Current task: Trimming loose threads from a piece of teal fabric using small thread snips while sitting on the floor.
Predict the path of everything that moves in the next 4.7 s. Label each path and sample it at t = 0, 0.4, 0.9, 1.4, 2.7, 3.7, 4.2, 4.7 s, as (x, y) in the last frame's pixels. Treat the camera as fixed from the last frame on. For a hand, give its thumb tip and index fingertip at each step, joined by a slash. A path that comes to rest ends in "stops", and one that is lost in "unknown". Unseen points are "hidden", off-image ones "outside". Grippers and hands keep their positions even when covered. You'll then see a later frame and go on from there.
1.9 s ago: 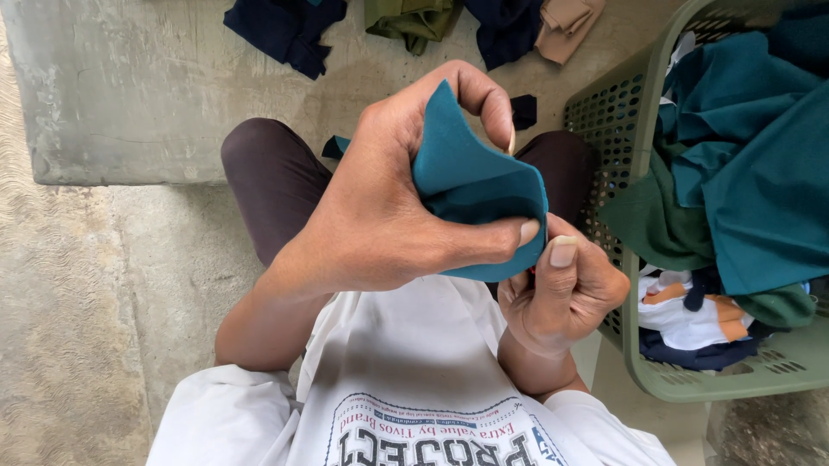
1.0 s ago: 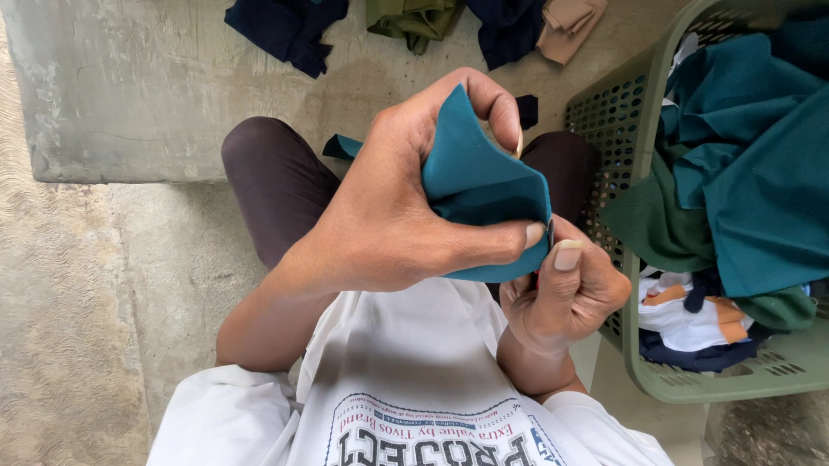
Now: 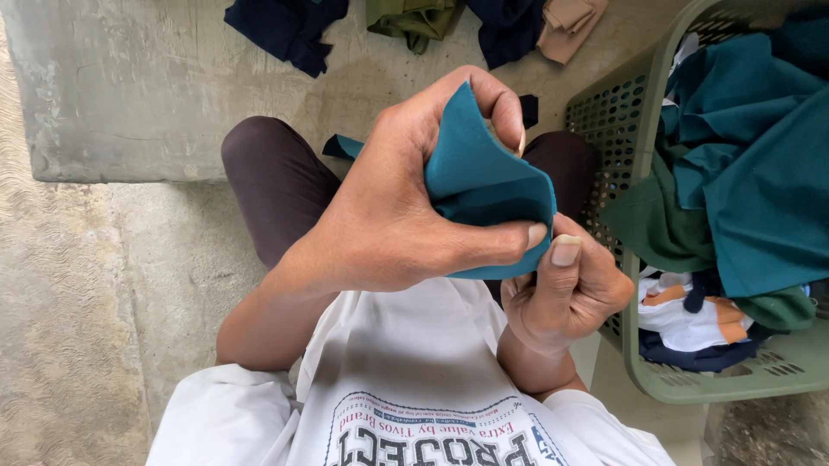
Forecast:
teal fabric piece: (490, 188) (487, 189) (491, 189) (493, 191) (466, 196) (463, 177) (477, 177) (482, 178)
red-handled thread snips: hidden hidden (553, 237) (554, 237) (569, 224) (543, 239) (544, 241) (550, 239)
left hand: (523, 239)/(508, 157) (520, 238)/(505, 157) (524, 240)/(509, 158) (524, 242)/(512, 158) (487, 228)/(497, 205) (497, 217)/(502, 191) (516, 219)/(509, 205) (519, 219)/(511, 207)
right hand: (567, 249)/(528, 250) (568, 251)/(531, 232) (568, 251)/(535, 233) (571, 253)/(541, 222) (536, 219)/(532, 219) (574, 243)/(537, 190) (551, 259)/(543, 211) (552, 258)/(539, 218)

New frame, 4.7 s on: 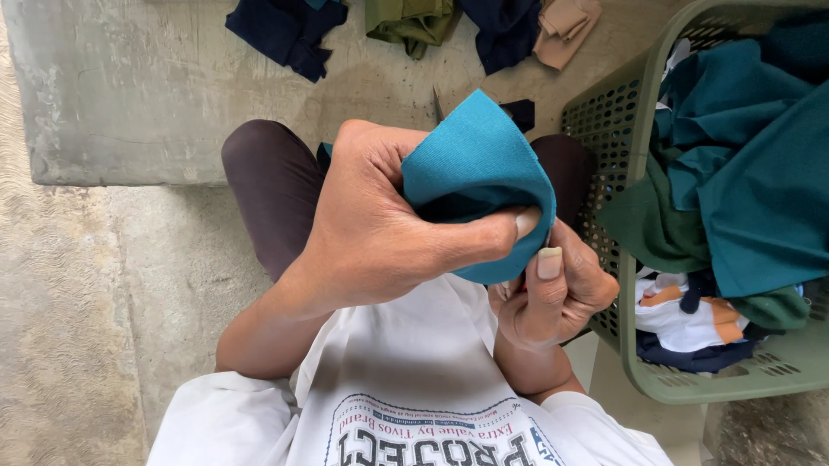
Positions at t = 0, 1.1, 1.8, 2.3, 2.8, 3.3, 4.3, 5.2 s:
teal fabric piece: (481, 183) (488, 184) (489, 185) (492, 189) (491, 188) (495, 192) stops
left hand: (517, 222)/(509, 211) (522, 227)/(518, 214) (522, 229)/(516, 216) (526, 237)/(516, 222) (524, 235)/(517, 223) (525, 239)/(516, 229) stops
right hand: (550, 261)/(537, 222) (555, 260)/(545, 215) (560, 258)/(535, 234) (557, 258)/(528, 255) (559, 261)/(540, 243) (558, 259)/(530, 249) (560, 258)/(565, 216) (563, 257)/(561, 218)

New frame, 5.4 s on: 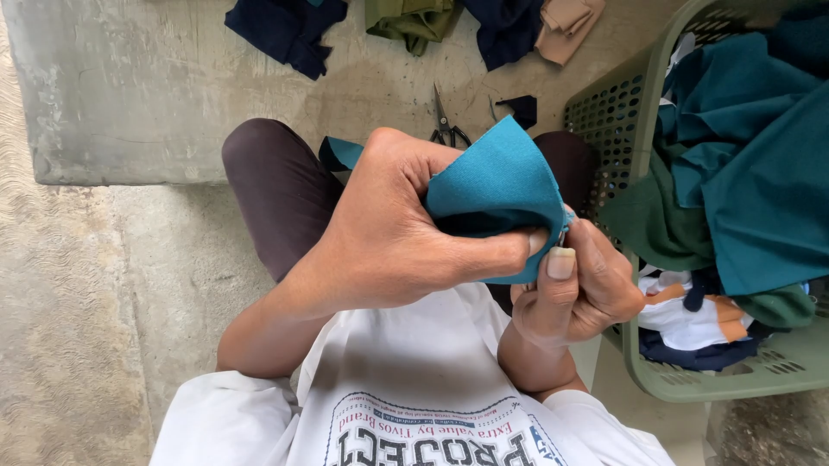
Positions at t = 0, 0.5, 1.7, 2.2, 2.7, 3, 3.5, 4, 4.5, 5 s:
teal fabric piece: (496, 195) (501, 201) (483, 199) (481, 191) (502, 199) (506, 203) (509, 203) stops
red-handled thread snips: (562, 238) hidden (578, 239) (558, 243) (547, 263) (545, 271) (548, 270) (551, 271) (551, 273) (546, 277)
left hand: (528, 243)/(528, 226) (529, 248)/(516, 244) (501, 227)/(493, 223) (504, 217)/(510, 200) (517, 232)/(512, 221) (524, 232)/(520, 228) (527, 234)/(520, 233) (531, 236)/(516, 238) (532, 237)/(520, 239) (531, 236)/(523, 237)
right hand: (563, 259)/(571, 219) (563, 258)/(567, 221) (551, 235)/(546, 226) (596, 246)/(541, 202) (566, 264)/(543, 217) (569, 261)/(531, 247) (571, 267)/(558, 229) (574, 267)/(541, 244) (577, 270)/(542, 257) (573, 264)/(547, 240)

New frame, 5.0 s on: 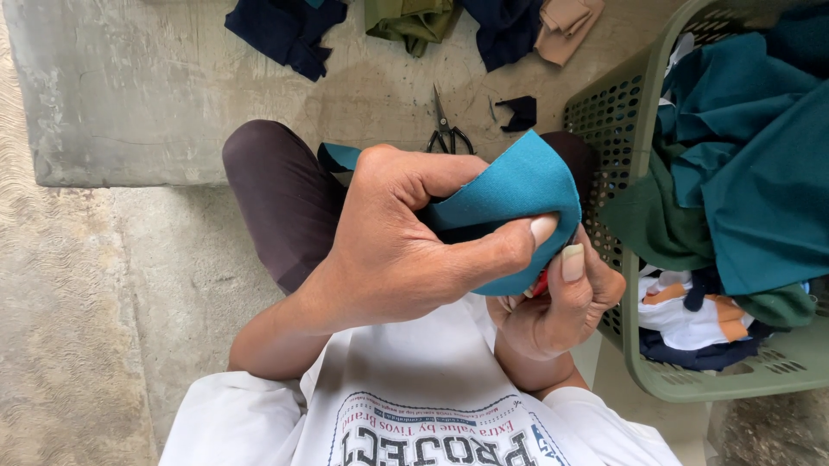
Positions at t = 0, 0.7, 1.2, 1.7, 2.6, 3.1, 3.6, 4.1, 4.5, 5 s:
teal fabric piece: (513, 203) (514, 203) (514, 203) (514, 202) (515, 202) (504, 192) (474, 207) (460, 211) (466, 223) (468, 224)
red-handled thread snips: (545, 276) (544, 276) (549, 273) (553, 272) (550, 271) (576, 251) (569, 260) (557, 265) (532, 272) (527, 279)
left hand: (530, 235)/(522, 236) (532, 234)/(523, 235) (530, 233)/(527, 228) (530, 235)/(526, 230) (533, 233)/(533, 222) (535, 228)/(521, 222) (492, 216)/(479, 218) (493, 239)/(483, 235) (494, 265)/(483, 253) (499, 262)/(482, 259)
right hand: (573, 263)/(547, 239) (573, 261)/(541, 276) (576, 265)/(542, 285) (576, 268)/(539, 256) (577, 257)/(551, 292) (548, 249)/(547, 239) (536, 253)/(541, 244) (529, 257)/(529, 250) (562, 271)/(512, 255) (548, 274)/(533, 317)

